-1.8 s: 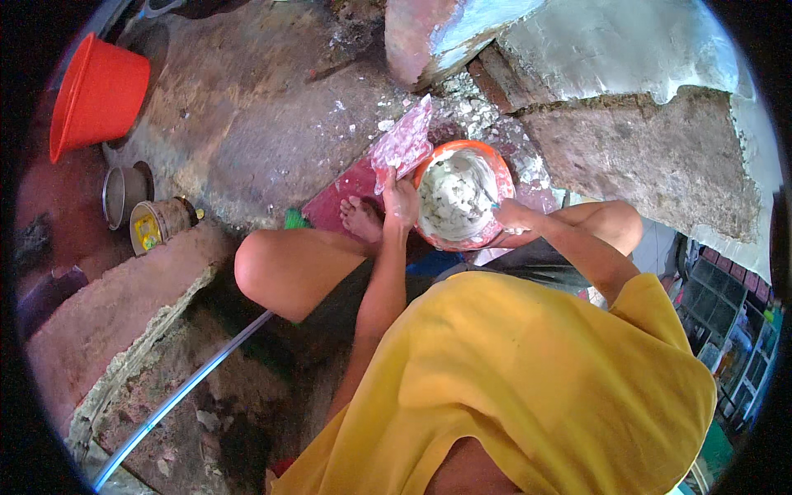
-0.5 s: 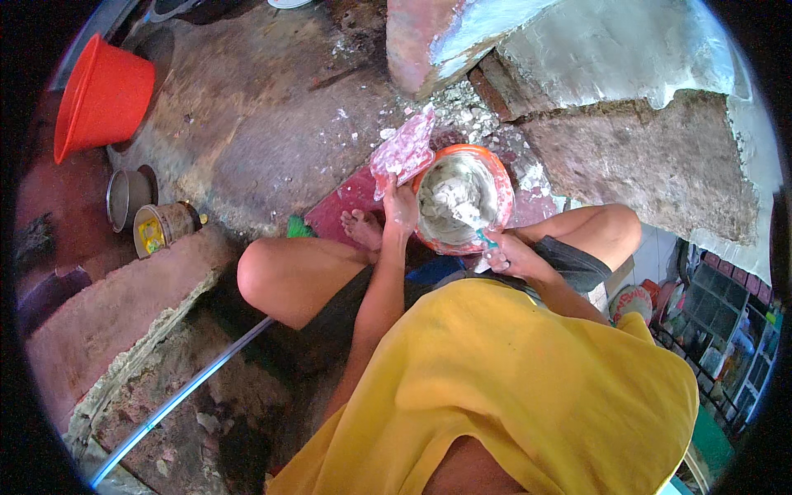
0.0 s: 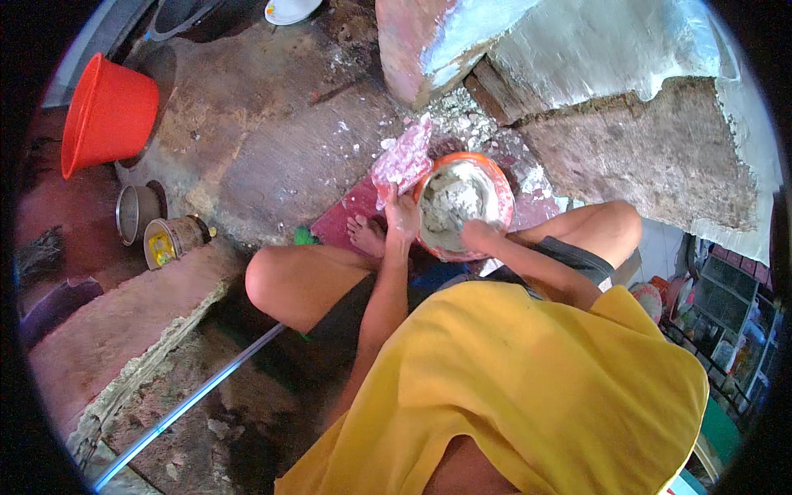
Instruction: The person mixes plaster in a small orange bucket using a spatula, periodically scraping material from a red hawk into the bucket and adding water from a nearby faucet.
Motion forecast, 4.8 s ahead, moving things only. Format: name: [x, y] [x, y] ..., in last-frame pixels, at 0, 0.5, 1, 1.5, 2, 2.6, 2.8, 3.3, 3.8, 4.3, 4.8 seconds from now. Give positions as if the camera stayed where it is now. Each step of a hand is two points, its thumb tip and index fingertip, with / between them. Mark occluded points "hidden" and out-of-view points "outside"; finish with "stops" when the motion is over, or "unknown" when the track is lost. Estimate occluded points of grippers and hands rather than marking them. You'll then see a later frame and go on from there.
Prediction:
teal-handled spatula: [463, 223] [462, 215] [475, 201] [490, 213] [486, 229] [491, 205] [476, 186] [483, 195] [468, 183] hidden hidden
right hand: [468, 239]/[472, 238] [467, 220]/[475, 222] [483, 215]/[486, 216] [501, 226]/[500, 226] [496, 241]/[498, 239] [493, 208]/[503, 206] [479, 185]/[490, 186] [494, 198]/[498, 199] [475, 195]/[482, 191] [446, 200]/[448, 200] [453, 203]/[458, 200]

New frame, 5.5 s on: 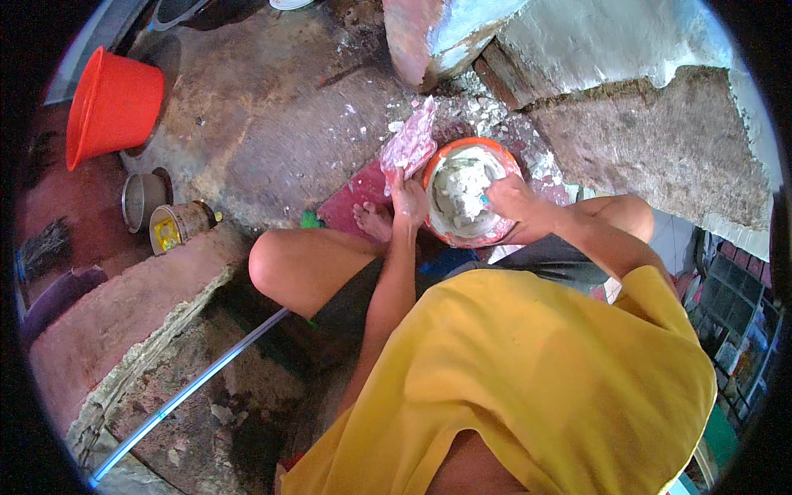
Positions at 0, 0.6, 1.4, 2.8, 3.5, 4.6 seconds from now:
teal-handled spatula: [484, 198] [491, 195] [500, 192] [485, 190] [487, 197] [503, 195]
plaster-stained red hawk: [410, 142] [409, 142] [408, 143] [410, 142] [350, 158] [380, 176]
left hand: [398, 167]/[416, 154] [400, 168]/[415, 156] [401, 166]/[417, 154] [400, 165]/[417, 152] [370, 171]/[385, 165] [386, 197]/[395, 195]
right hand: [489, 209]/[495, 200] [472, 235]/[476, 234] [507, 199]/[507, 186] [491, 196]/[495, 191] [515, 195]/[519, 192] [521, 199]/[517, 182]

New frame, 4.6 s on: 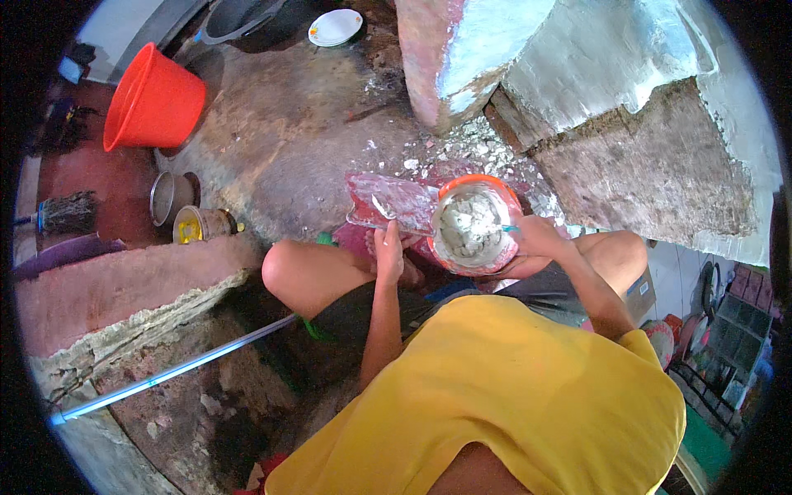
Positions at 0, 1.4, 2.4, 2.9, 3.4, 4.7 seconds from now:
teal-handled spatula: [502, 228] [485, 226] [501, 228] [485, 230] [503, 259] [517, 230]
plaster-stained red hawk: [391, 203] [464, 223] [442, 218] [461, 223] [455, 223] [481, 252]
left hand: [395, 222]/[403, 222] [459, 258]/[454, 257] [438, 247]/[438, 235] [460, 260]/[455, 255] [450, 253]/[450, 238] [430, 263]/[463, 245]
right hand: [518, 232]/[516, 217] [493, 233]/[500, 218] [516, 239]/[511, 243] [489, 223]/[482, 233] [516, 260]/[507, 273] [531, 239]/[528, 229]

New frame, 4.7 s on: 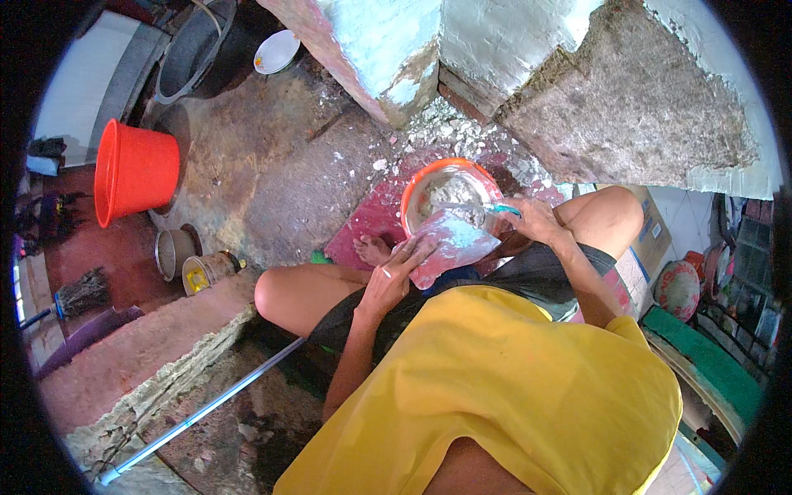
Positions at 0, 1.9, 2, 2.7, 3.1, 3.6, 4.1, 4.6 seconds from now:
small orange bucket of plaster: [450, 200] [450, 200] [450, 200] [450, 200] [463, 212] [354, 189] [303, 101] [311, 87]
teal-handled spatula: [493, 208] [463, 217] [466, 212] [470, 214] [479, 214] [298, 91] stops
plaster-stained red hawk: [452, 244] [415, 217] [405, 220] [340, 198] [404, 180] [291, 175] [261, 73] [264, 68]
left hand: [404, 266]/[430, 241] [424, 256]/[413, 242] [422, 257]/[411, 243] [344, 226]/[344, 223] [388, 206]/[402, 196] [296, 197]/[304, 181] [255, 96]/[262, 87] [261, 87]/[267, 75]
right hand: [509, 215]/[504, 204] [474, 234]/[471, 217] [478, 230]/[475, 211] [481, 197]/[492, 187] [503, 201]/[511, 207] [407, 159]/[410, 166] [341, 100]/[348, 106] [252, 49]/[258, 21]

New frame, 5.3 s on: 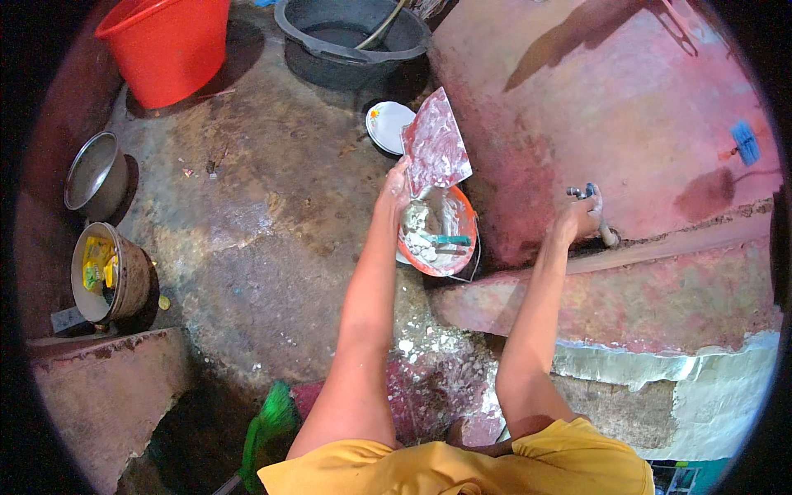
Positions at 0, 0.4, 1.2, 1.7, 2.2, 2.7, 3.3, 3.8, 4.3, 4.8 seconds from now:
small orange bucket of plaster: [437, 230] [439, 230] [436, 231] [438, 232] [433, 228] [423, 231] [422, 230] [420, 229] [416, 230] [398, 385]
plaster-stained red hawk: [436, 144] [445, 145] [441, 148] [446, 150] [419, 155] [392, 174] [385, 177] [379, 179] [371, 173] [379, 346]
left hand: [410, 158]/[422, 151] [417, 154]/[428, 149] [413, 154]/[424, 149] [417, 156]/[427, 151] [398, 163]/[411, 162] [369, 182]/[382, 181] unknown
right hand: [592, 197]/[591, 186] [594, 197]/[591, 186] [592, 191]/[591, 185] [593, 190]/[594, 190] [593, 181]/[599, 188] [589, 184]/[595, 193] [591, 191]/[592, 187] [481, 238]/[481, 235] [436, 260]/[434, 261] [417, 400]/[421, 391]

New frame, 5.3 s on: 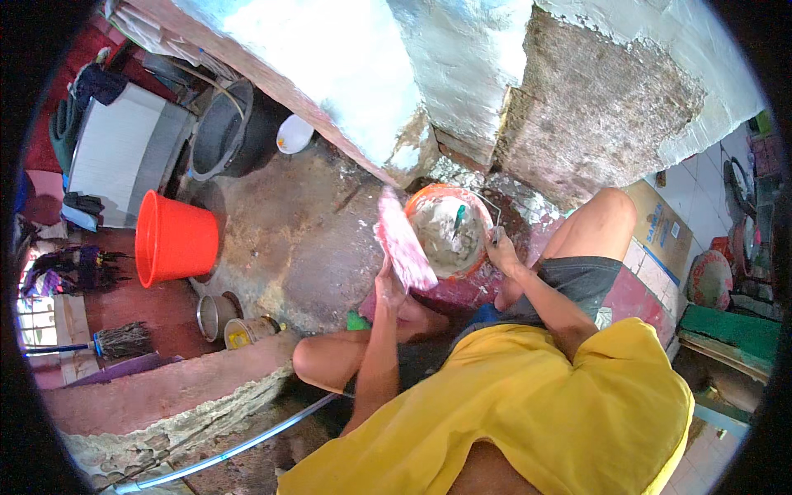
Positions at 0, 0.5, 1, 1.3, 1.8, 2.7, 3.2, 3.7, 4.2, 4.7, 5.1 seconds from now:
small orange bucket of plaster: [448, 231] [452, 236] [452, 236] [455, 233] [455, 235] [456, 236] [458, 235] [462, 234] [460, 235] [474, 241] [474, 239]
teal-handled spatula: [458, 220] [470, 231] [483, 230] [476, 201] [491, 217] [491, 210] [504, 248] [502, 255] [503, 212] [509, 267] [508, 254]
plaster-stained red hawk: [403, 241] [376, 247] [375, 263] [384, 253] [391, 259] [393, 259] [397, 260] [399, 259] [398, 260] [407, 254] [409, 257]
left hand: [388, 256]/[401, 246] [375, 271]/[378, 264] [387, 258]/[403, 248] [400, 250]/[414, 247] [408, 251]/[426, 252] [409, 253]/[423, 250] [411, 251]/[427, 251] [416, 251]/[432, 252] [415, 251]/[428, 250] [430, 249]/[434, 248] [428, 251]/[438, 252]
right hand: [485, 236]/[493, 234] [478, 232]/[473, 221] [486, 229]/[483, 225] [486, 202]/[487, 200] [492, 221]/[500, 218] [497, 213]/[501, 209] [498, 254]/[514, 245] [497, 251]/[503, 260] [512, 214]/[517, 212] [506, 272]/[520, 275] [510, 256]/[525, 253]

